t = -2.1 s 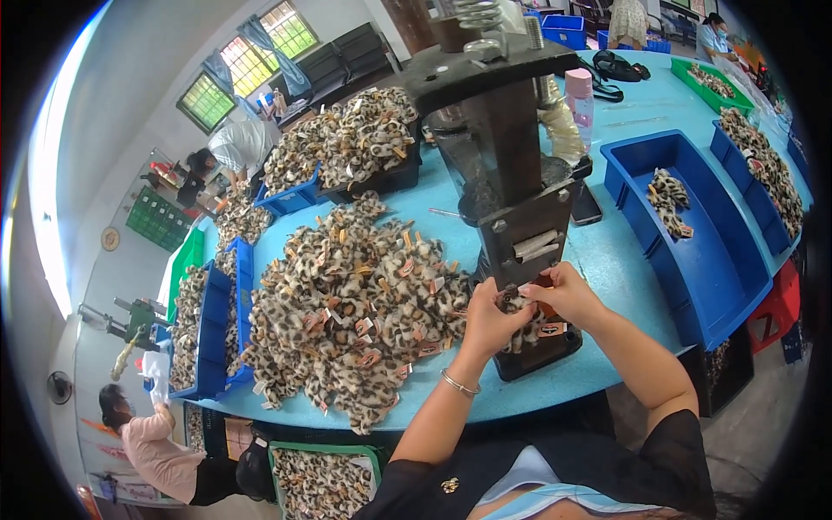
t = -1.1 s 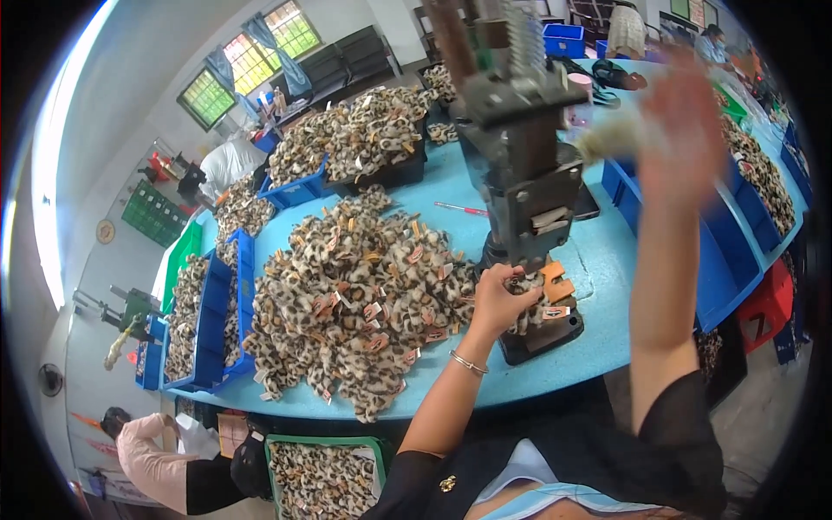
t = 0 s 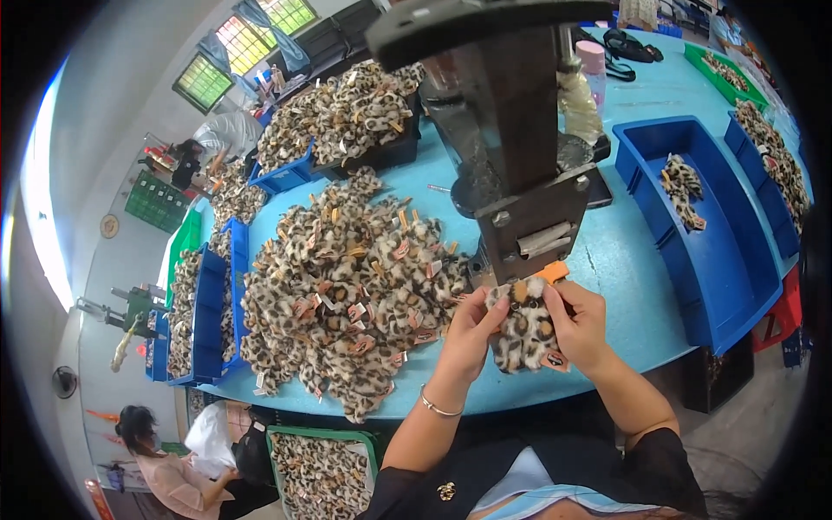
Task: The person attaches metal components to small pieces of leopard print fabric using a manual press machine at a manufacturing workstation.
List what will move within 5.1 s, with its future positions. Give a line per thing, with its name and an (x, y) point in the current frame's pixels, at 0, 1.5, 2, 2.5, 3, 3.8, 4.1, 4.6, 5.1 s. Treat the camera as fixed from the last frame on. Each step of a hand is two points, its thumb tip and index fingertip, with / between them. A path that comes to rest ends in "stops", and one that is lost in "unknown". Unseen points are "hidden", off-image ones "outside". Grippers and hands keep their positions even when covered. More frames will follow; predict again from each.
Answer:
leopard print fabric piece: (526, 325) (539, 354) (537, 352) (538, 314) (539, 306) (540, 295) (541, 291) (537, 287) (523, 298)
wrapped press lever with red knob: (578, 104) (578, 104) (578, 104) (578, 104) (578, 104) (578, 104) (563, 64) (582, 86) (548, 31)
left hand: (504, 300)/(509, 290) (532, 358)/(522, 337) (533, 372)/(534, 363) (510, 289)/(506, 275) (536, 298)/(525, 286) (530, 294)/(517, 276) (537, 287)/(525, 269) (530, 289)/(516, 270) (494, 276)/(498, 282)
right hand: (549, 291)/(547, 296) (546, 365)/(547, 338) (549, 366)/(551, 367) (532, 291)/(529, 279) (534, 279)/(531, 262) (581, 189)/(575, 178) outside outside (515, 281)/(516, 276)

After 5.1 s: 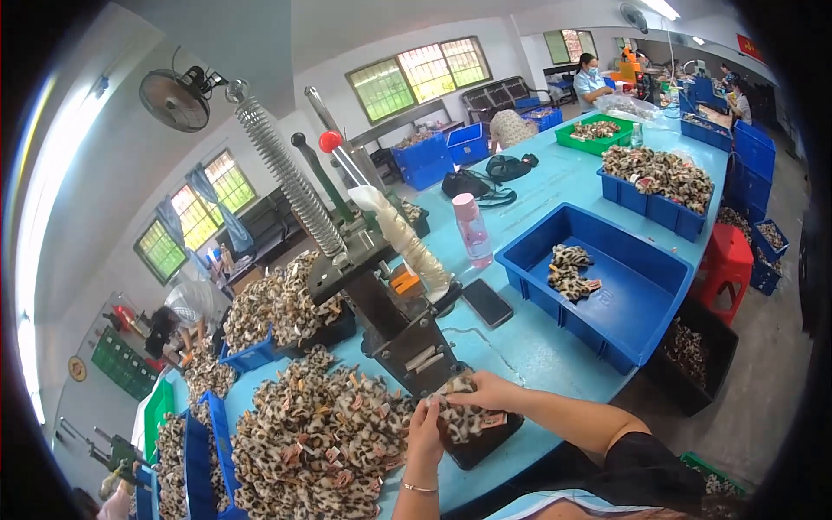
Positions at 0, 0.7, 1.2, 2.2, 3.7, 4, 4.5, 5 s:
leopard print fabric piece: (463, 411) (483, 445) (478, 429) (476, 411) (477, 395) (479, 400) (456, 412) (349, 427)
wrapped press lever with red knob: (397, 231) (397, 231) (397, 231) (397, 231) (431, 250) (454, 272) (412, 257) (412, 257)
left hand: (435, 403)/(439, 407) (469, 437)/(472, 438) (453, 417)/(458, 419) (448, 401)/(446, 401) (471, 401)/(454, 390) (470, 403)/(452, 394) (440, 421)/(419, 412) (361, 423)/(353, 421)
right hand: (450, 400)/(452, 398) (484, 455)/(479, 438) (478, 449)/(472, 429) (469, 398)/(467, 394) (379, 173)/(396, 173) (483, 211)/(466, 221) (518, 214)/(520, 208) (577, 293)/(576, 282)

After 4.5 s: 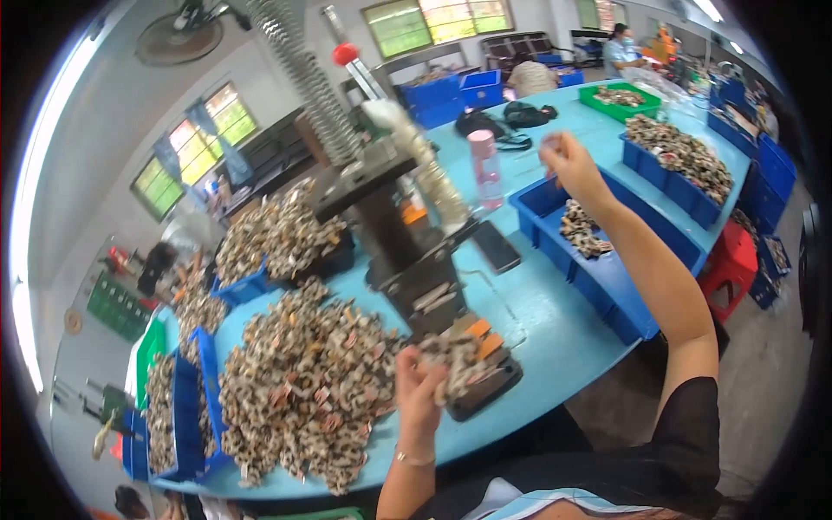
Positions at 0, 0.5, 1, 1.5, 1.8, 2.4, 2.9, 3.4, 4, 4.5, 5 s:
leopard print fabric piece: (454, 360) (340, 369) hidden hidden hidden hidden hidden hidden hidden hidden hidden
leopard print fabric piece: (585, 239) (577, 238) (486, 366) (476, 401) (481, 393) (470, 364) (468, 366) (465, 364) (468, 357) (464, 359) (461, 362)
wrapped press lever with red knob: (421, 159) (421, 159) (421, 159) (421, 159) (421, 159) (421, 159) (421, 159) (421, 159) (434, 179) (444, 185) (427, 189)
left hand: (436, 368)/(414, 356) (353, 365)/(344, 362) (474, 354)/(484, 344) (446, 384)/(453, 375) (460, 390)/(472, 376) (445, 357)/(450, 360) (456, 348)/(451, 344) (468, 350)/(457, 346) (468, 349)/(454, 339) (467, 347)/(449, 338) (440, 351)/(440, 365)
right hand: (541, 155)/(543, 150) (586, 250)/(587, 239) (528, 378)/(509, 358) (475, 383)/(472, 387) (481, 371)/(483, 375) (471, 339)/(475, 338) (475, 342)/(473, 338) (454, 345)/(458, 344) (395, 94)/(406, 82) (463, 87)/(439, 98) (464, 335)/(463, 342)

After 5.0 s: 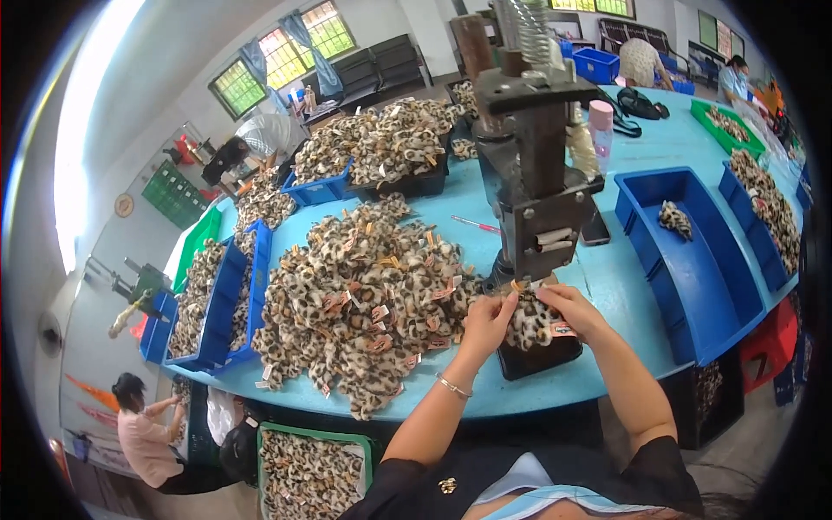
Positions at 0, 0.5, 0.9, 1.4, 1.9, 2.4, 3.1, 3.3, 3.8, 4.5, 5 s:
leopard print fabric piece: (530, 320) (536, 332) (532, 358) (528, 313) (542, 325) (541, 316) (540, 310) (539, 310) (545, 316) (533, 315) (544, 352)
wrapped press lever with red knob: (580, 140) (580, 140) (580, 140) (580, 140) (580, 140) (580, 140) (580, 140) (580, 140) (649, 213) (586, 141) (586, 141)
left hand: (513, 302)/(507, 316) (529, 339)/(520, 326) (519, 361)/(521, 346) (527, 323)/(524, 310) (520, 307)/(523, 300) (539, 317)/(528, 299) (538, 314)/(528, 298) (538, 313)/(526, 295) (541, 316)/(530, 298) (512, 298)/(517, 304) (521, 340)/(526, 330)
right hand: (543, 293)/(539, 300) (536, 347)/(538, 323) (550, 365)/(547, 349) (542, 317)/(544, 301) (542, 302)/(544, 300) (537, 295)/(536, 287) (556, 255)/(555, 244) (599, 123)/(590, 115) (718, 224)/(693, 227) (531, 302)/(531, 303) (539, 368)/(547, 340)

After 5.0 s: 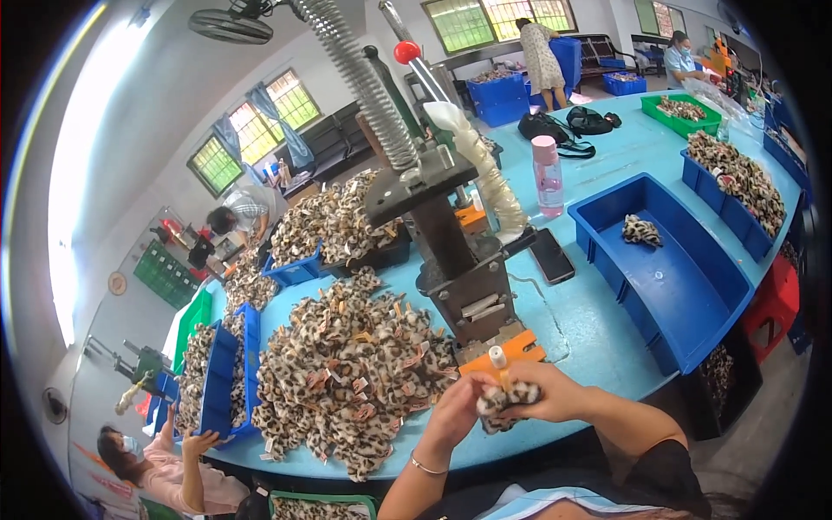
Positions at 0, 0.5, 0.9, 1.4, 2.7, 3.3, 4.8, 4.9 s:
leopard print fabric piece: (507, 402) (509, 383) (513, 384) (504, 362) (513, 364) (514, 364) (513, 354) (502, 357)
left hand: (482, 395)/(486, 384) (492, 372)/(491, 373) (498, 372)/(496, 374) (495, 361)/(487, 352) (489, 355)/(492, 345) (502, 370)/(496, 348) (510, 365)/(485, 334) (495, 365)/(471, 343)
right hand: (505, 417)/(507, 390) (506, 407)/(501, 383) (512, 403)/(502, 380) (506, 358)/(511, 344) (509, 349)/(508, 346) (496, 346)/(488, 328) (482, 92)/(474, 99) (551, 132)/(548, 121)

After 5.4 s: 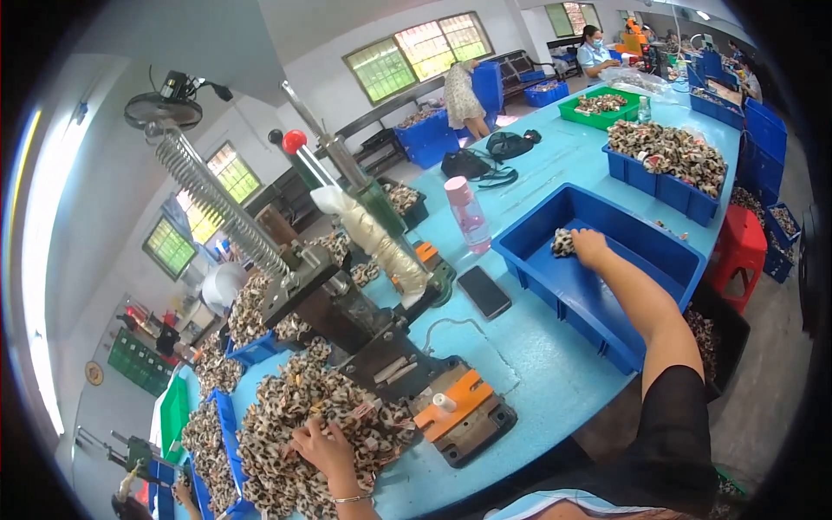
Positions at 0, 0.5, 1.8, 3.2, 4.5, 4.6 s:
leopard print fabric piece: (566, 243) (540, 412) (471, 444) (463, 413) stops
left hand: (327, 430)/(318, 427) (466, 448)/(461, 428) (439, 434)/(444, 427) (435, 407)/(434, 405) (458, 399)/(446, 395) (458, 399)/(446, 395)
right hand: (576, 252)/(573, 240) (566, 403)/(554, 386) (477, 423)/(459, 422) (468, 390)/(463, 383) (448, 391)/(453, 392) (448, 390)/(453, 391)

